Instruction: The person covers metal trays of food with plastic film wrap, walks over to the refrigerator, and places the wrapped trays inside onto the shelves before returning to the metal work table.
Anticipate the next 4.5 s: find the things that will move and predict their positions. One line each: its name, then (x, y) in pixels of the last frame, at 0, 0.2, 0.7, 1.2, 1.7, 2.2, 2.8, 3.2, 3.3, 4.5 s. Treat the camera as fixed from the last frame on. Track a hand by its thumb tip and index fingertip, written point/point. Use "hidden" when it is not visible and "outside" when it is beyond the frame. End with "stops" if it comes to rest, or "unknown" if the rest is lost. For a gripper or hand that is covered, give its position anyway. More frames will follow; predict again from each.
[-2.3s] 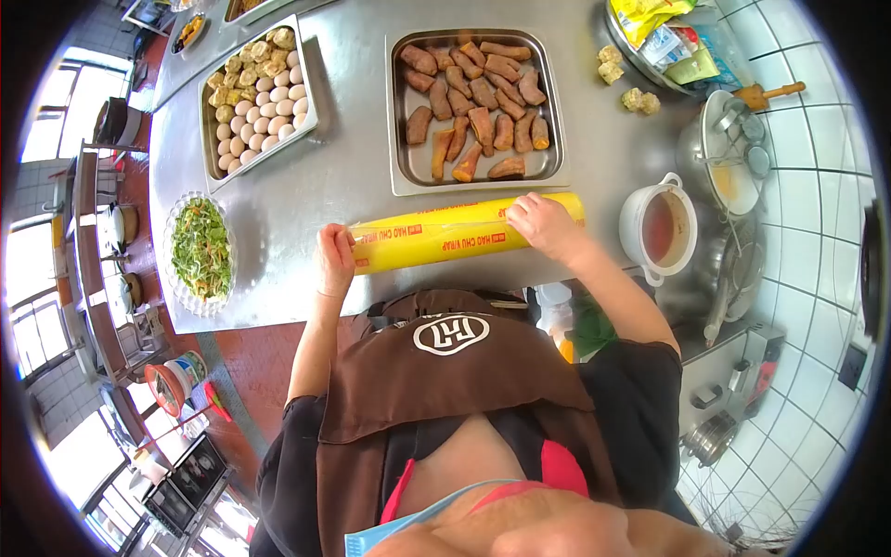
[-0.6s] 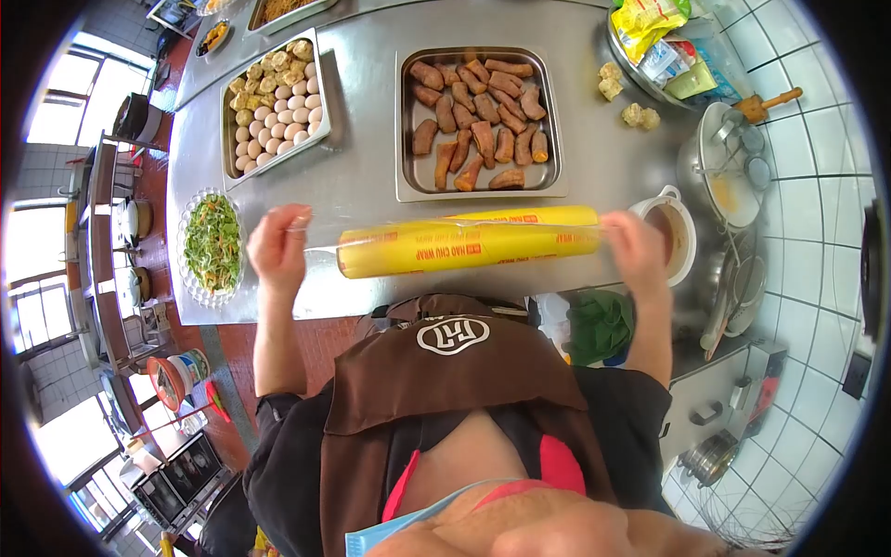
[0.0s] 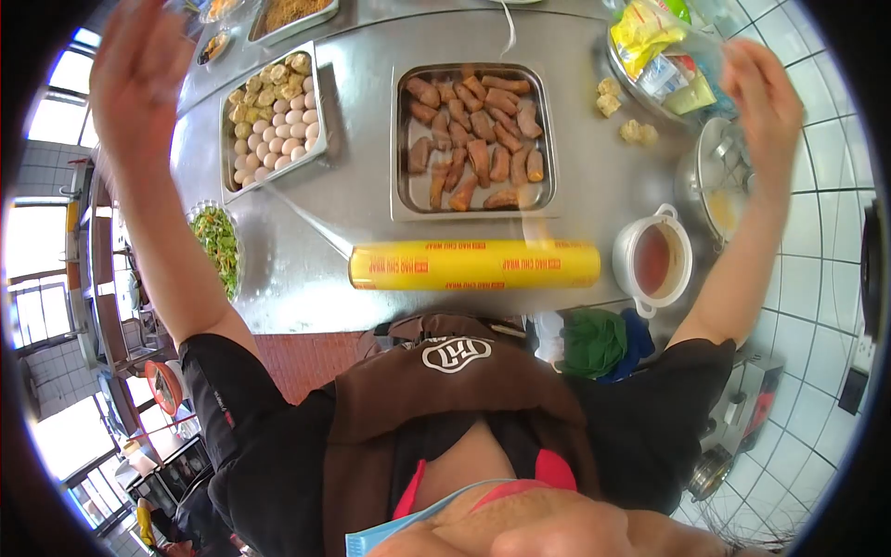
yellow roll of plastic wrap: (473, 265) (477, 208) (471, 227) (466, 240) (453, 260) (462, 223) (449, 211) (443, 208) (451, 209) (473, 228)
left hand: (142, 21)/outside outside (397, 48)/(390, 51) (393, 78)/(384, 70) (337, 230)/(336, 221) (353, 211)/(354, 206) (352, 190)/(349, 193) (344, 181)/(344, 189) (346, 176)/(348, 186) (357, 201)/(363, 194)
right hand: (738, 56)/(726, 44) (603, 0)/(596, 2) (535, 59)/(542, 63) (509, 49)/(512, 44) (482, 79)/(487, 70) (489, 55)/(496, 48) (497, 47)/(501, 40) (500, 43)/(503, 35) (500, 41)/(504, 34) (363, 191)/(376, 189)

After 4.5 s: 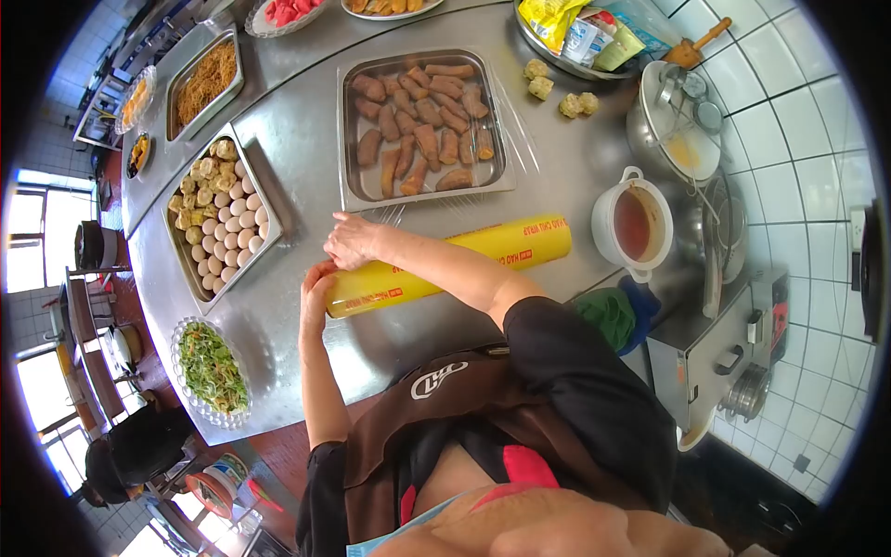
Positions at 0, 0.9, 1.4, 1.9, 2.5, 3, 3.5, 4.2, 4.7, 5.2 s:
yellow roll of plastic wrap: (452, 262) (460, 246) (461, 248) (471, 248) (525, 258) (536, 266) (514, 351) (560, 281) (543, 234) (411, 299)
metal tray of sweet potatoes: (422, 127) (422, 127) (422, 127) (422, 127) (418, 110) (416, 104) (417, 111) (411, 116) (413, 102) (414, 100)
left hand: (331, 277)/(334, 265) (340, 284)/(342, 286) (352, 293)/(349, 294) (421, 220)/(427, 191) (378, 174)/(397, 152) (368, 176)/(385, 149) (354, 168)/(372, 143) (425, 185)/(405, 180) (448, 161)/(430, 158) (272, 347)/(270, 342)
right hand: (333, 263)/(344, 256) (339, 261)/(344, 262) (328, 257)/(334, 256) (351, 323)/(349, 300) (484, 339)/(486, 325) (528, 300)/(554, 251) (548, 344)/(533, 337) (591, 305)/(567, 302) (555, 249)/(526, 242) (454, 320)/(426, 292)

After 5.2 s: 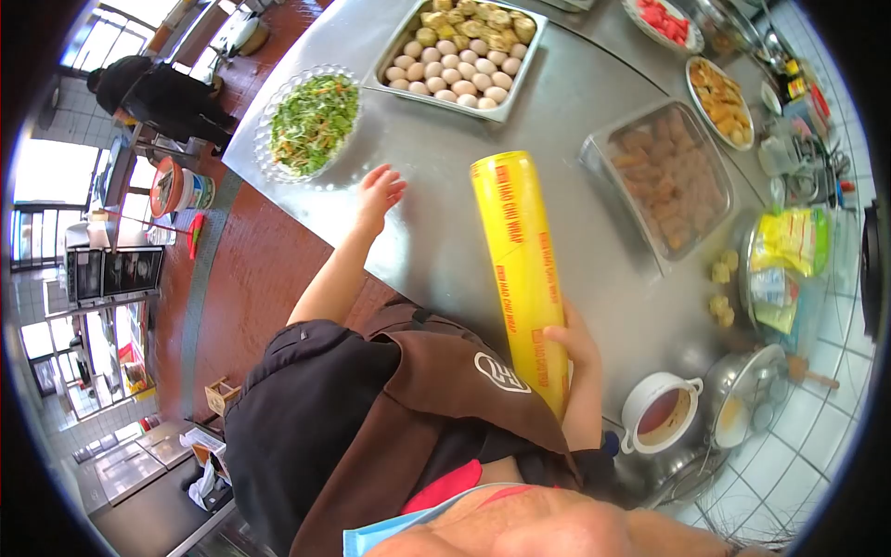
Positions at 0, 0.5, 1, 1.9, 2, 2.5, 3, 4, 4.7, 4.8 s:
yellow roll of plastic wrap: (526, 278) (408, 204) (418, 170) (423, 209) (425, 210) (418, 207) (446, 214) (396, 218) stops
glass plate of green salad: (310, 124) (304, 111) (299, 78) stops
left hand: (390, 172)/(388, 167) (305, 158)/(313, 151) (281, 119)/(301, 122) (336, 213)/(337, 202) (332, 211)/(334, 202) (335, 207)/(310, 174) (327, 199)/(332, 197) (292, 174)/(297, 170) stops
right hand: (546, 330)/(542, 289) (418, 208)/(437, 170) (461, 118)/(467, 111) (324, 185)/(329, 167) (331, 189)/(337, 179) (311, 186)/(322, 183) (381, 200)/(385, 196) (397, 223)/(413, 215) (450, 257)/(465, 252) (454, 254)/(466, 247)

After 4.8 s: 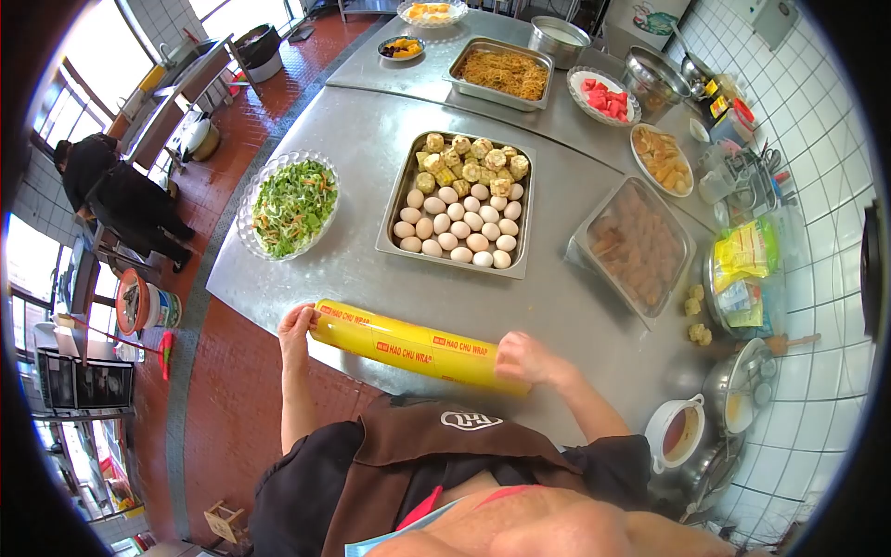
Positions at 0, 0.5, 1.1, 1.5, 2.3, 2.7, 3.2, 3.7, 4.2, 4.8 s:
yellow roll of plastic wrap: (422, 350) (418, 351) (413, 348) (420, 335) (458, 235) (459, 284) (444, 304) (440, 299) (430, 327) (418, 334)
metal tray of eggs and corn: (461, 201) (461, 201) (461, 201) (461, 201) (461, 201) (461, 201) (464, 210) (466, 225) stops
left hand: (308, 309)/(313, 306) (301, 307)/(306, 303) (301, 301)/(306, 298) (296, 297)/(300, 291) (352, 38)/(357, 41) (401, 105)/(396, 111) (398, 173)/(401, 174) (341, 275)/(349, 278) (351, 276)/(336, 292) (334, 289)/(331, 296)
right hand: (494, 369)/(501, 360) (499, 363)/(506, 356) (496, 361)/(505, 355) (512, 362)/(517, 359) (613, 95)/(611, 101) (554, 135)/(557, 142) (544, 194)/(541, 195) (528, 207)/(535, 203) (532, 225)/(542, 223) (532, 221)/(539, 220)

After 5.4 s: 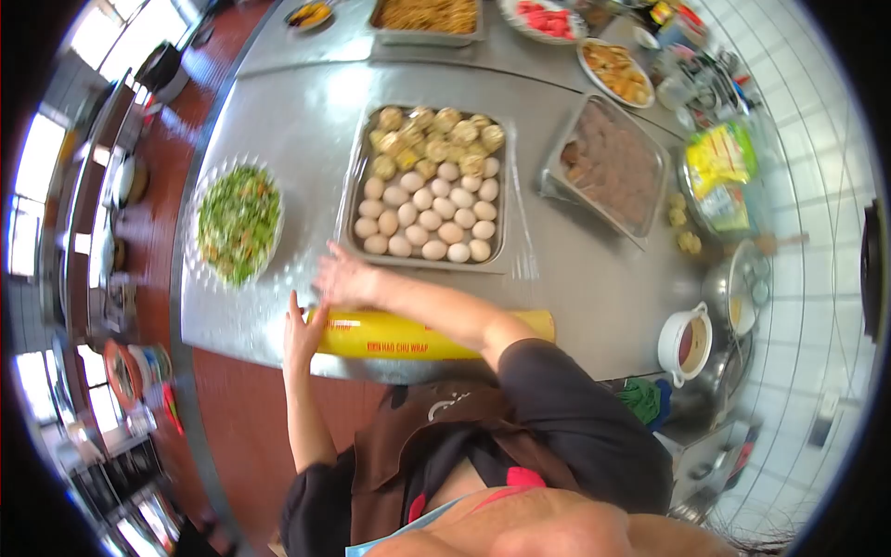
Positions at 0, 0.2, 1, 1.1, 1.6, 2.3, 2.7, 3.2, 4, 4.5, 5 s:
yellow roll of plastic wrap: (432, 336) (434, 337) (439, 320) (441, 318) (466, 327) (553, 311) (615, 369) (612, 311) stops
left hand: (323, 306)/(308, 305) (327, 306)/(330, 301) (324, 328)/(321, 314) (300, 318)/(291, 298) (384, 268)/(388, 238) (386, 267)/(390, 240) (381, 259)/(385, 230) (375, 258)/(378, 229) unknown
right hand: (324, 300)/(323, 283) (331, 299)/(338, 290) (329, 298)/(323, 299) (336, 324)/(329, 320) (365, 361)/(373, 359) (548, 339)/(587, 315) (622, 363)/(637, 358) (494, 253)/(500, 255) (484, 252)/(493, 252) (460, 235)/(463, 243) (496, 237)/(494, 239)

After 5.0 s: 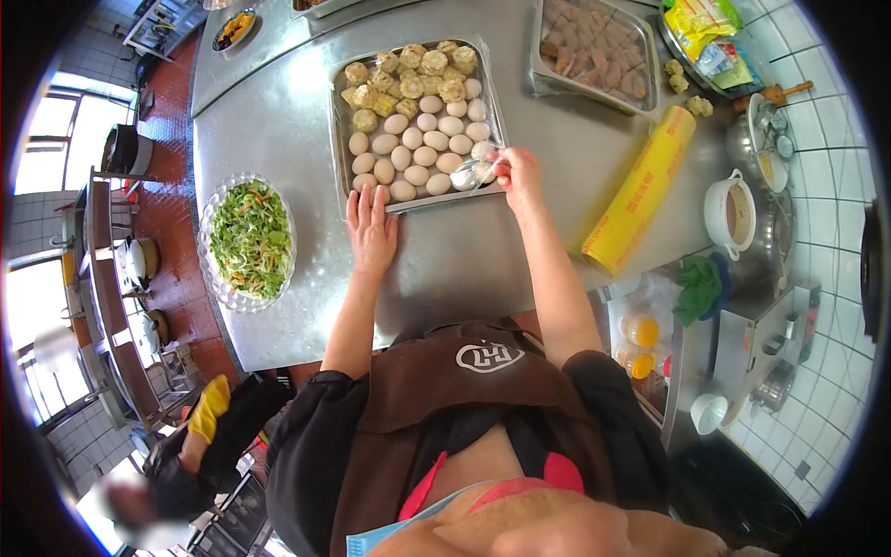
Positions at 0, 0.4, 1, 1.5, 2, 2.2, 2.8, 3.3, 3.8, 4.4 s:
metal tray of eggs and corn: (416, 124) (416, 124) (418, 126) (421, 147) (459, 335) (493, 397) (621, 537) (640, 556) (647, 539) (661, 528)
left hand: (391, 217)/(381, 189) (393, 217)/(380, 189) (340, 185)/(324, 171) (340, 150)/(344, 149) (386, 374)/(391, 344) (422, 433)/(431, 408) outside/(624, 549) outside outside/(660, 553) (680, 542)/(679, 535)
right hand: (501, 150)/(500, 153) (526, 174)/(528, 175) (519, 170)/(514, 162) (498, 188)/(505, 191) (519, 419)/(523, 415) (532, 480)/(538, 472) outside outside outside outside

